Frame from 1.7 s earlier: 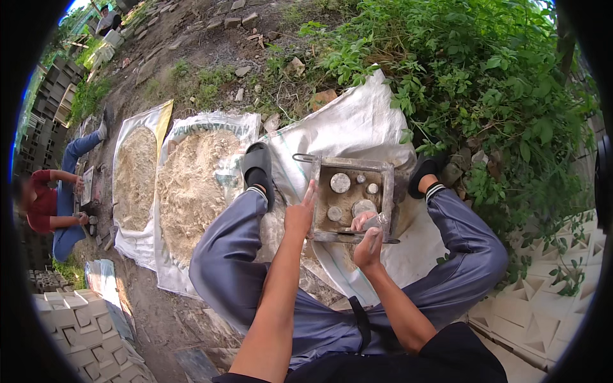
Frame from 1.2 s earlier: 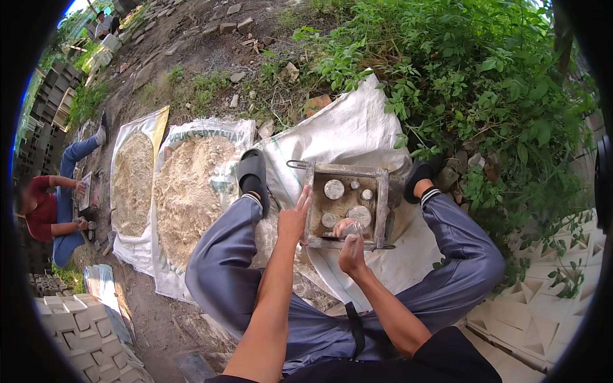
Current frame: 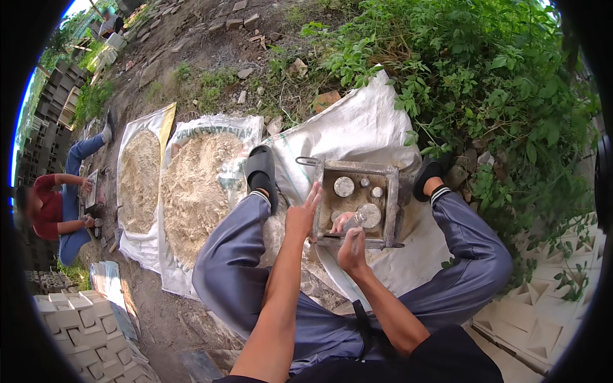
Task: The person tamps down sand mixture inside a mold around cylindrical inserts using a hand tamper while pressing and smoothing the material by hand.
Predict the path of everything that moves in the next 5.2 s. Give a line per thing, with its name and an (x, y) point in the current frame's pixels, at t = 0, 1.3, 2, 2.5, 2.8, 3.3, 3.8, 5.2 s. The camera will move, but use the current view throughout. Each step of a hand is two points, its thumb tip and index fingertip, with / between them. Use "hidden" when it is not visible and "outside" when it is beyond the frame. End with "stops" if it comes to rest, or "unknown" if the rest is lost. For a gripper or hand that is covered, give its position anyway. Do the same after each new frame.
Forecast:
metal hand tamper with block head: (351, 223) (397, 240) (387, 215) (417, 244) (406, 244) (398, 244) stops
left hand: (311, 237)/(319, 187) (310, 239)/(318, 186) (308, 238)/(317, 186) (309, 226)/(298, 196) (318, 215)/(298, 203) (310, 215)/(289, 206) (314, 213)/(295, 206) (350, 230)/(357, 195)
right hand: (353, 228)/(339, 230) (402, 247)/(387, 238) (383, 220)/(374, 223) (429, 214)/(422, 220) (407, 228)/(405, 234) (348, 251)/(348, 247) (352, 241)/(348, 237) (384, 210)/(385, 196)

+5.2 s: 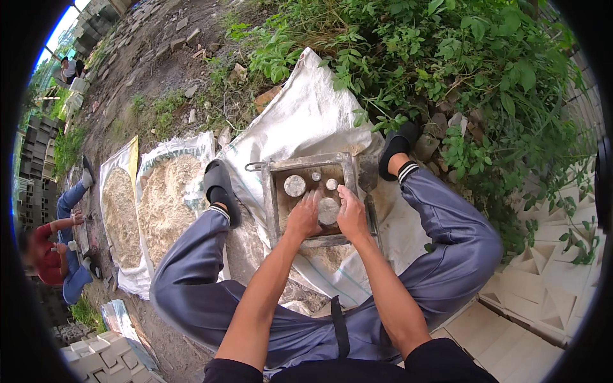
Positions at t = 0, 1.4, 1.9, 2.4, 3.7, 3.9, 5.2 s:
metal hand tamper with block head: (374, 222) (377, 224) (294, 211) (302, 199) (311, 194) (305, 192) (314, 203)
left hand: (318, 227)/(316, 190) (298, 216)/(285, 197) (291, 209)/(266, 195) stops
right hand: (344, 201)/(342, 186) (379, 179)/(380, 202) (301, 192)/(313, 210) (319, 172)/(319, 194) (326, 168)/(323, 192) (316, 172)/(317, 192) (332, 181)/(333, 206)

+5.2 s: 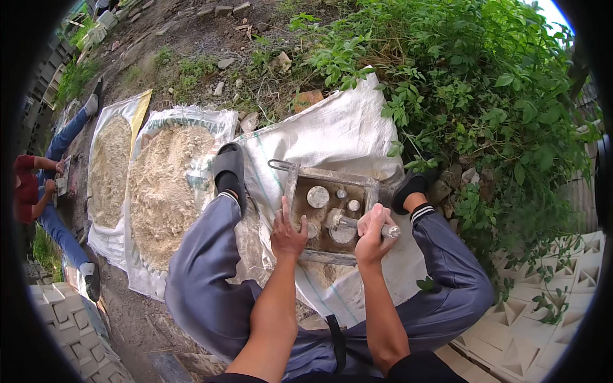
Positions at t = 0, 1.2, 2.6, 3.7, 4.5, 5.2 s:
metal hand tamper with block head: (358, 225) (351, 220) (362, 227) (355, 222) (363, 229) (347, 207)
right hand: (375, 206)/(367, 230) (363, 201)/(357, 224) (379, 206)/(365, 225) (371, 199)/(359, 220) (380, 201)/(362, 220) (352, 190)/(349, 200)

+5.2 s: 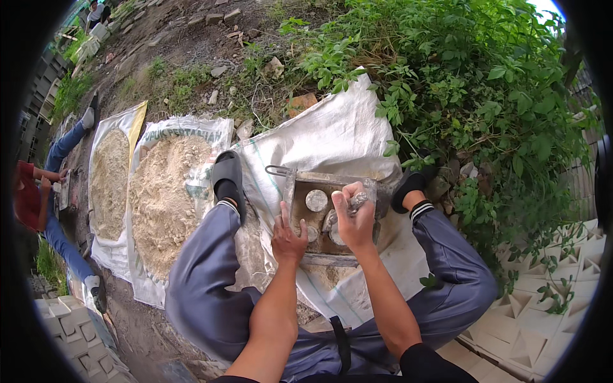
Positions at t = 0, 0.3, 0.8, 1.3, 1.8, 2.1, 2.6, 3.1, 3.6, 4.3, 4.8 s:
metal hand tamper with block head: (343, 211) (348, 220) (348, 220) (352, 223) (365, 226) (356, 222) (357, 225) (355, 225) (357, 230) (355, 230) (351, 229)
right hand: (346, 193)/(345, 203) (386, 207)/(362, 221) (387, 219)/(360, 228) (394, 212)/(368, 225) (401, 218)/(373, 230) (396, 219)/(369, 233) (394, 216)/(365, 232) (389, 217)/(366, 236) (384, 221)/(364, 241) (381, 217)/(362, 237) (377, 220)/(361, 240)

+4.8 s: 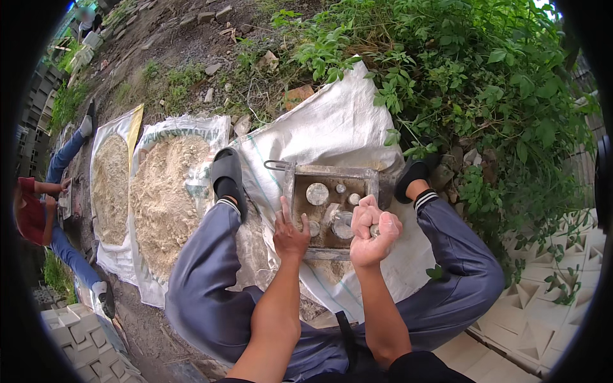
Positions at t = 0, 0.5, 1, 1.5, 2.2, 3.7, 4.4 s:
right hand: (378, 210)/(362, 232) (361, 204)/(351, 227) (368, 208)/(358, 230) (367, 208)/(360, 229) (377, 216)/(368, 238) (369, 216)/(362, 236) (359, 209)/(356, 231)

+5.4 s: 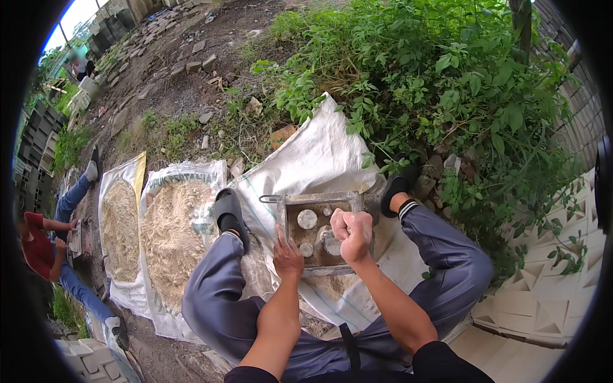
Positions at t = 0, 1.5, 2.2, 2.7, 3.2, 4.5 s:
metal hand tamper with block head: (336, 233) (366, 234) (362, 235) (363, 230) (366, 228) (362, 220)
left hand: (292, 238)/(277, 223) (310, 232)/(297, 225) (313, 239)/(306, 228) (311, 244)/(297, 231) (321, 248)/(322, 224) (291, 225)/(286, 219)
right hand: (347, 211)/(346, 232) (370, 213)/(372, 233) (361, 209)/(365, 231) (368, 202)/(368, 225) (370, 199)/(370, 223) (357, 195)/(353, 218)

